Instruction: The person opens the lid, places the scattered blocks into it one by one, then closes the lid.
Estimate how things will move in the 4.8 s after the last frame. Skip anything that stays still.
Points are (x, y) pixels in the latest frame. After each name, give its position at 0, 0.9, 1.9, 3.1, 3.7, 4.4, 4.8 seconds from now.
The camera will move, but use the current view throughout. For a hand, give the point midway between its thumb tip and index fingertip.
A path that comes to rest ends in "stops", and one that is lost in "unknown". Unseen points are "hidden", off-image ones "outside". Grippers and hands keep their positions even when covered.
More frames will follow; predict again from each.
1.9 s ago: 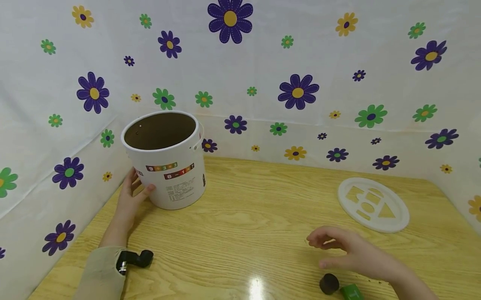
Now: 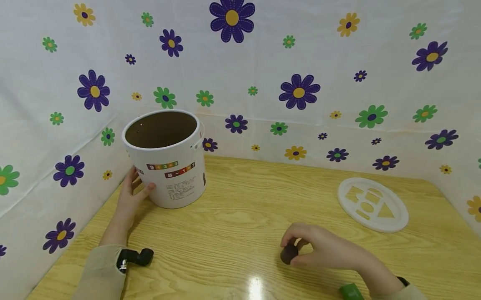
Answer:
dark brown cylinder block: (289, 254) (238, 194) (181, 139) hidden hidden hidden hidden
right hand: (286, 252) (236, 193) (182, 139) (173, 139) (187, 162) (224, 203) (261, 220)

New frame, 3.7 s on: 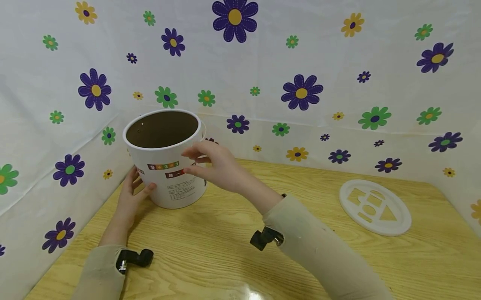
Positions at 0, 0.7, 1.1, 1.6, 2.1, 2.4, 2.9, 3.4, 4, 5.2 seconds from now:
green block: (352, 296) (352, 296) (352, 296) (352, 296) (352, 296) (352, 296) (348, 294) (332, 287) (307, 275) (232, 210)
right hand: (188, 162) (226, 204) (262, 222) (299, 243) (335, 271) (343, 282) (341, 288) (325, 285) (300, 272) (236, 207)

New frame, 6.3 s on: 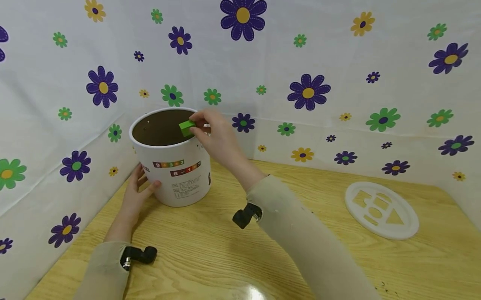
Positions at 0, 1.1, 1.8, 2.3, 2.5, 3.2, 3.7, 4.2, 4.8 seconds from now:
right hand: (194, 127) (191, 133) (195, 142) (214, 163) (220, 171) (251, 191) (276, 198) (303, 202) (340, 203)

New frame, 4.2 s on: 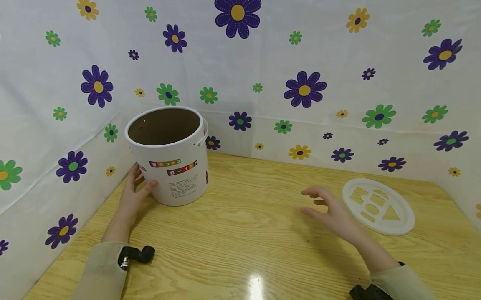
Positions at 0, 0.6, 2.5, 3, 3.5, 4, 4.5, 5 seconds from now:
white shape-sorter lid: (378, 206) (378, 206) (379, 214) (368, 210) (356, 204) (342, 198) (313, 192) (279, 180)
right hand: (300, 200) (337, 200) (409, 209) unknown

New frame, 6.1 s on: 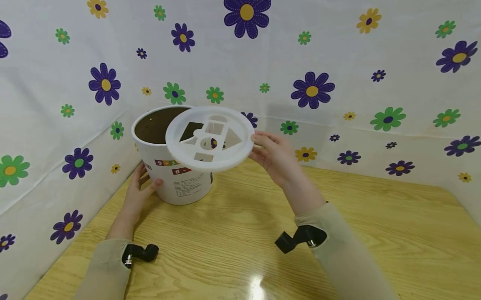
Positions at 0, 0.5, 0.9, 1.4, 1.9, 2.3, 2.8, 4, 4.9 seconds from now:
white shape-sorter lid: (210, 138) (188, 131) (179, 128) (173, 126) stops
right hand: (251, 136) (230, 125) (215, 127) (206, 125) (199, 125) stops

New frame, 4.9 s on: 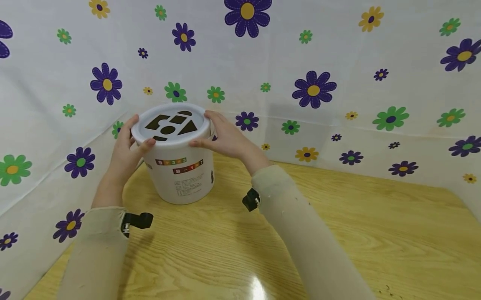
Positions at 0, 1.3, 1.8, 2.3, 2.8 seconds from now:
white shape-sorter lid: (171, 125) (171, 125) (183, 129) (213, 136) (256, 142)
white toy bucket: (177, 157) (177, 157) (188, 162) (215, 169) (253, 176)
left hand: (150, 127) (156, 148) (167, 152) (195, 158) (232, 163)
right hand: (200, 128) (204, 142) (217, 148) (245, 157) (281, 168)

